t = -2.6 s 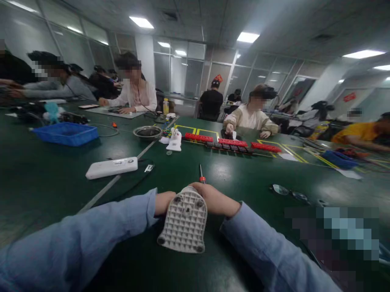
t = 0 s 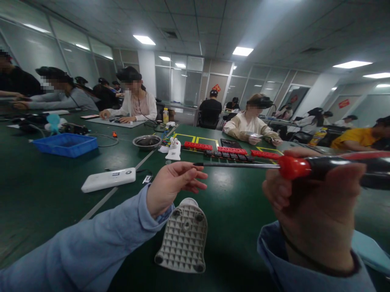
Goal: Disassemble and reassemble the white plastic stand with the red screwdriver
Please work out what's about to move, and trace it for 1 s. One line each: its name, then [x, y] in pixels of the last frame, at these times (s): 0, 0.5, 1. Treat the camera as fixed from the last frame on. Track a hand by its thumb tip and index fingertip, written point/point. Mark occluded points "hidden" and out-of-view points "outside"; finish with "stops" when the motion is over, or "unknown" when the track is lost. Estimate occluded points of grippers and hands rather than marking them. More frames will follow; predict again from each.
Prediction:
red and black screwdriver: [299, 168] [291, 174] [285, 179]
small screw: [194, 165] [205, 204] [199, 193]
left hand: [200, 171]/[202, 169] [204, 208]/[214, 165] [197, 196]/[215, 165]

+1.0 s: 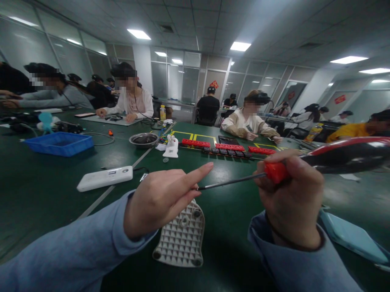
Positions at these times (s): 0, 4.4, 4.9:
white plastic stand: [181, 236] [197, 225] [195, 232]
small white plastic clip: hidden [176, 196] [180, 185]
left hand: [194, 192]/[211, 160] [189, 204]/[211, 221] [186, 195]/[211, 220]

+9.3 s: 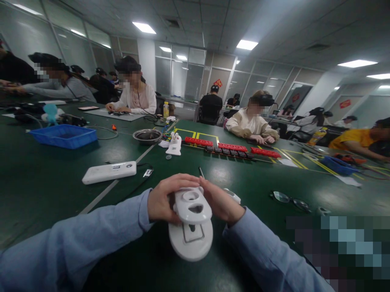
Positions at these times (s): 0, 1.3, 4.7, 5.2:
white plastic stand: [191, 221] [213, 157] [177, 258] [179, 235]
small white plastic clip: [232, 195] [232, 195] hidden [186, 199]
metal washer: hidden hidden [178, 218] [217, 189]
left hand: [186, 222]/[199, 188] [185, 176]/[187, 176] [151, 155]/[182, 168] [177, 221]/[179, 211]
right hand: [198, 177]/[191, 181] [231, 151]/[231, 146] [170, 224]/[181, 216] [213, 194]/[213, 198]

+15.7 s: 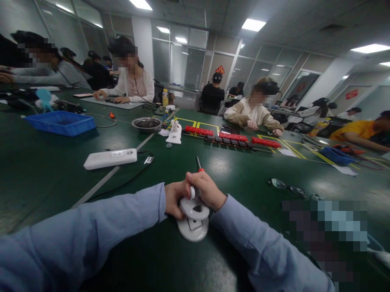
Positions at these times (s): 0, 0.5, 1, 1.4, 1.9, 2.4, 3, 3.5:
white plastic stand: [194, 217] [192, 214] [188, 192] [198, 160] [200, 150] [210, 162] [175, 229] [178, 227]
small white plastic clip: [193, 192] [213, 178] [225, 170] stops
left hand: [185, 217]/[198, 203] [184, 218]/[195, 180] [184, 191]/[191, 146] unknown
right hand: [185, 173]/[187, 197] [215, 166]/[219, 171] [202, 156]/[194, 164] [210, 140]/[206, 141] [205, 144]/[214, 140] [218, 147]/[221, 143] [181, 197]/[186, 198] [189, 168]/[191, 160]

